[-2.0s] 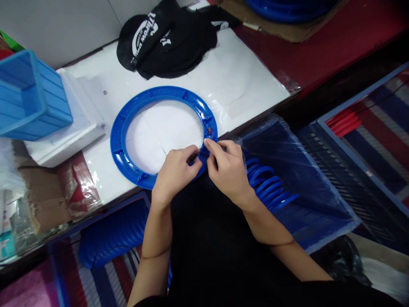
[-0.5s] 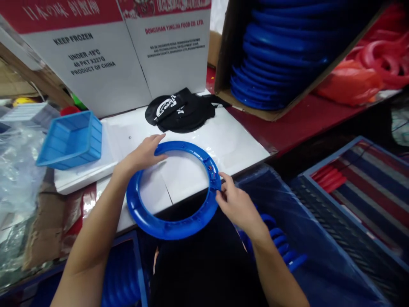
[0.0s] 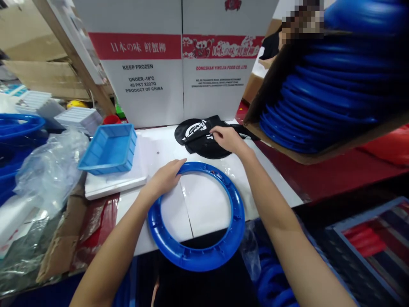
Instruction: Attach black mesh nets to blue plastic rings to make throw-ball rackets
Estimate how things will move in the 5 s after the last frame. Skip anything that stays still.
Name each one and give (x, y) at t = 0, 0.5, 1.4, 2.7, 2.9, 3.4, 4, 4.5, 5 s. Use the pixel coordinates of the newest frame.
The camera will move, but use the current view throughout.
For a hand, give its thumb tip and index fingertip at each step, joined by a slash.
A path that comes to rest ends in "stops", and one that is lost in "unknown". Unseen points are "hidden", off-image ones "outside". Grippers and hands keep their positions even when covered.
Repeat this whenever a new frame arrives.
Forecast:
black mesh net with white logo: (203, 134) (206, 133) (200, 188) (200, 210) (198, 212) (199, 213) (197, 213) (197, 208) (197, 207)
left hand: (179, 174)/(187, 160) (182, 173)/(187, 160) (197, 179)/(187, 179) (200, 216)/(197, 198) (199, 217)/(202, 188) (200, 226)/(208, 191) (197, 194)/(194, 189) (194, 186)/(197, 187) (192, 184)/(193, 182)
right hand: (215, 138)/(209, 138) (224, 119)/(219, 118) (200, 163)/(186, 152) (210, 174)/(209, 171) (227, 190)/(232, 173) (216, 181)/(211, 167) (207, 175)/(199, 164) (206, 183)/(203, 180) (203, 174)/(205, 179)

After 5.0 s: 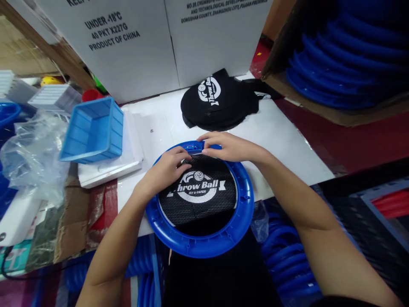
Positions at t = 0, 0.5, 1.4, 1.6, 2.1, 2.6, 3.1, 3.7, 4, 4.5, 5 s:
left hand: (191, 165)/(193, 163) (187, 160)/(195, 157) (183, 157)/(191, 153) (195, 178)/(192, 177) (207, 196)/(204, 186) (204, 199)/(205, 187) (187, 159)/(187, 162) (187, 160)/(190, 162) (188, 157)/(194, 158) (189, 157)/(198, 154) (188, 157)/(198, 152)
right hand: (202, 153)/(206, 158) (199, 150)/(202, 154) (200, 149)/(203, 151) (198, 149)/(200, 150) (202, 153)/(204, 154) (211, 168)/(201, 161) (217, 174)/(203, 160) (206, 161)/(202, 162) (201, 154)/(203, 156) (200, 149)/(204, 153) (200, 147)/(205, 152)

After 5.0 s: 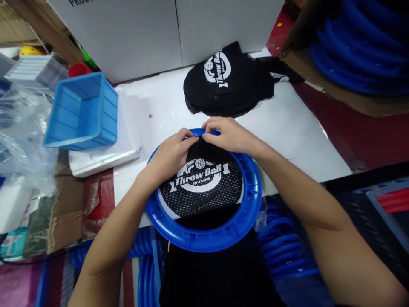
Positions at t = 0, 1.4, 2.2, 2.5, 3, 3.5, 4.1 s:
blue plastic ring: (203, 190) (203, 191) (201, 191) (200, 192) (199, 178) stops
black mesh net with white logo: (200, 177) (199, 175) (199, 176) (199, 178) (199, 170) (195, 170) (194, 173)
left hand: (190, 146)/(201, 141) (187, 146)/(202, 139) (185, 143)/(198, 136) (203, 205)/(204, 195) (195, 205)/(200, 203) (193, 205)/(200, 199) (193, 207)/(198, 206)
right hand: (204, 136)/(209, 141) (205, 135)/(209, 140) (219, 145)/(217, 143) (235, 246)/(227, 248) (216, 224)/(219, 207) (205, 202)/(199, 197) (213, 206)/(205, 205)

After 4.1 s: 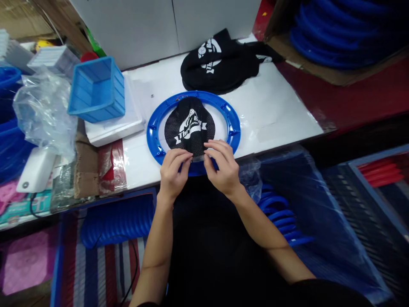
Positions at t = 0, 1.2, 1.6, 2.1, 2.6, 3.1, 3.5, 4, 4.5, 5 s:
blue plastic ring: (193, 134) (195, 134) (195, 134) (196, 137) (200, 140) (197, 140) (198, 141) (199, 140) (199, 141) (199, 146)
black mesh net with white logo: (190, 129) (192, 132) (191, 132) (193, 134) (196, 139) (192, 138) (192, 138) (191, 138) (192, 138) (192, 141)
left hand: (190, 157)/(193, 157) (192, 166)/(203, 166) (193, 166)/(203, 167) (177, 139)/(170, 138) (167, 137)/(167, 137) (159, 135)/(160, 137) (157, 137)/(157, 138) (156, 137)/(157, 138) (156, 138)/(158, 139) (159, 137)/(160, 136)
right hand: (206, 156)/(199, 155) (212, 164)/(204, 167) (211, 164)/(206, 171) (212, 166)/(211, 175) (173, 132)/(168, 138) (164, 129)/(162, 130) (157, 129)/(159, 131) (156, 128)/(158, 131) (157, 129)/(159, 130) (214, 132)/(218, 129)

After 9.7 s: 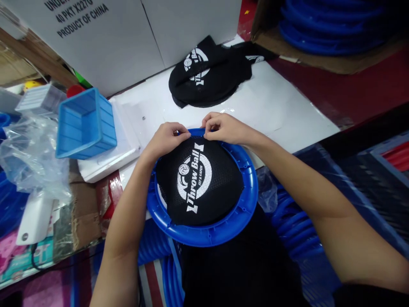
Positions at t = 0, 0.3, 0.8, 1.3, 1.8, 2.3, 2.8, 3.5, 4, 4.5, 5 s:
blue plastic ring: (202, 188) (204, 188) (203, 189) (204, 190) (203, 190) (204, 194) (206, 195) (206, 196) (205, 193) stops
black mesh net with white logo: (199, 180) (200, 181) (200, 181) (200, 182) (200, 182) (201, 186) (204, 188) (201, 187) stops
left hand: (189, 135)/(189, 138) (189, 135)/(194, 136) (191, 141)/(195, 136) (189, 142)/(196, 138) (189, 142)/(195, 140) (181, 167)/(175, 161) (182, 169)/(175, 158) (168, 155)/(170, 157) (170, 151)/(172, 154) stops
right hand: (205, 137)/(207, 138) (207, 137)/(202, 136) (208, 139)/(199, 142) (208, 140)/(198, 143) (220, 142)/(215, 142) (236, 173)/(226, 155) (199, 157)/(186, 154) (189, 146)/(192, 144) (187, 140)/(189, 142) stops

